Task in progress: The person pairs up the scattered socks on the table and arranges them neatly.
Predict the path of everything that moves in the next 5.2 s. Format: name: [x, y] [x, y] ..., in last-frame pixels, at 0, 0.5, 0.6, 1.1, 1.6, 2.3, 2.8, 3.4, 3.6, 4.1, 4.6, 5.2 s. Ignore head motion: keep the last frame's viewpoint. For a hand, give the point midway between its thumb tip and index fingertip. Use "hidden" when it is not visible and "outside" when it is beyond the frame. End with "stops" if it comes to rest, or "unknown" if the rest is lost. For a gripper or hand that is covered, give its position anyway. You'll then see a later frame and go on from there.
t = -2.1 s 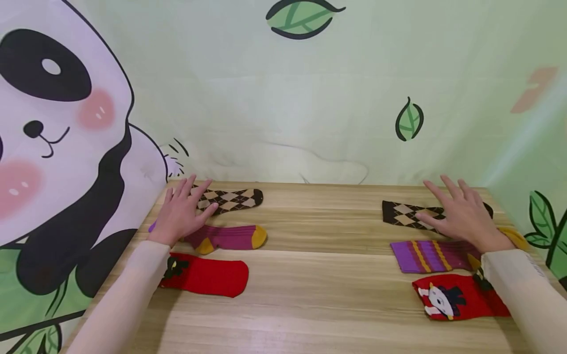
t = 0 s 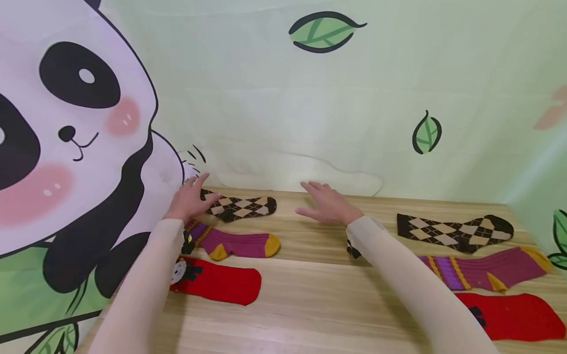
brown argyle sock: [236, 207] [236, 207] [236, 207] [236, 207] [234, 208] [235, 208] [234, 208] [233, 208] [232, 206] [232, 199] [235, 195] [239, 194]
left hand: [217, 184] [217, 184] [217, 185] [212, 191] [214, 194] [214, 199] [212, 202] [208, 198] [202, 193] [200, 188] [204, 188] [201, 182]
right hand: [294, 195] [276, 197] [274, 198] [264, 198] [261, 201] [261, 207] [264, 209] [264, 205] [263, 201] [266, 191] [269, 185] [275, 186]

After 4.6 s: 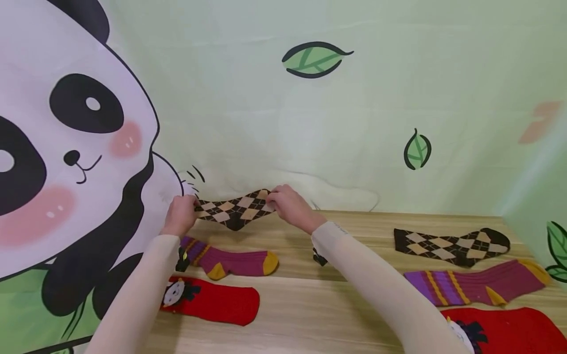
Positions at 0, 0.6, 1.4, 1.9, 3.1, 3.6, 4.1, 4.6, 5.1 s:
brown argyle sock: [234, 212] [238, 212] [243, 215] [248, 219] [274, 235] [290, 240] [304, 248] [318, 260] [328, 269]
left hand: [203, 206] [200, 200] [205, 200] [208, 203] [230, 220] [244, 227] [256, 235] [268, 244] [276, 250]
right hand: [267, 202] [272, 203] [280, 206] [283, 210] [312, 221] [328, 226] [342, 236] [357, 245] [369, 255]

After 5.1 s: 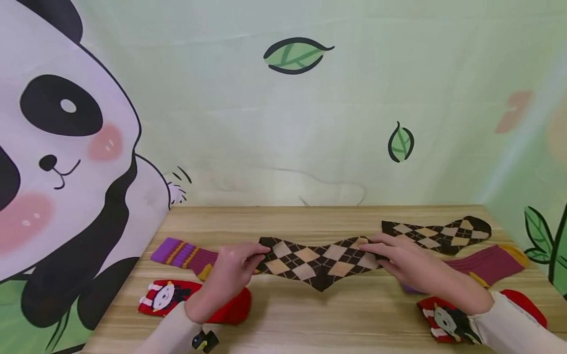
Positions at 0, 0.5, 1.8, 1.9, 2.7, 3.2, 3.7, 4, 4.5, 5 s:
brown argyle sock: [318, 264] [324, 272] [333, 293] [334, 294] [338, 306] stops
left hand: [266, 248] [271, 253] [281, 271] [282, 273] [285, 283] [283, 284] stops
right hand: [357, 247] [364, 255] [371, 276] [371, 278] [372, 290] stops

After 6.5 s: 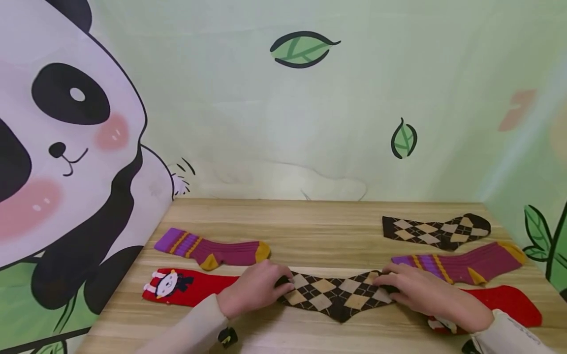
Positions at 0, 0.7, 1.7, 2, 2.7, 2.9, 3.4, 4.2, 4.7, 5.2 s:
left hand: [290, 275] [304, 251] [352, 211] [363, 202] [387, 203] [393, 206] [396, 211] [393, 218] [391, 222] [391, 224]
right hand: [369, 282] [378, 248] [396, 207] [403, 199] [423, 191] [427, 191] [431, 192] [436, 207] [437, 214] [440, 218]

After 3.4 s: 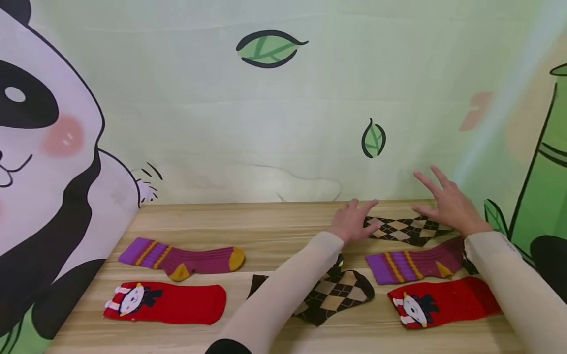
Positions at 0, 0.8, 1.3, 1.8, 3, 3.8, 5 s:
left hand: [369, 209] [366, 217] [365, 220] [365, 222] [363, 222] [358, 217] [352, 205]
right hand: [401, 190] [406, 204] [407, 210] [410, 214] [413, 217] [418, 214] [425, 197]

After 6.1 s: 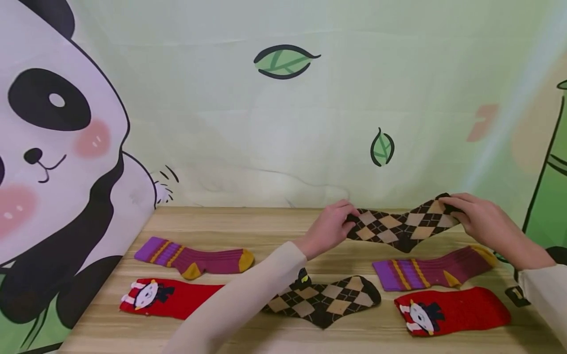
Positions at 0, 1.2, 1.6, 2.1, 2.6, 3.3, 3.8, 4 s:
brown argyle sock: [403, 229] [383, 237] [372, 239] [362, 243] [352, 249] [337, 261] [329, 270] [325, 275]
left hand: [348, 216] [327, 224] [317, 227] [307, 231] [296, 236] [282, 248] [273, 256] [270, 261]
right hand: [430, 205] [411, 214] [404, 217] [395, 222] [383, 227] [374, 237] [365, 245] [363, 249]

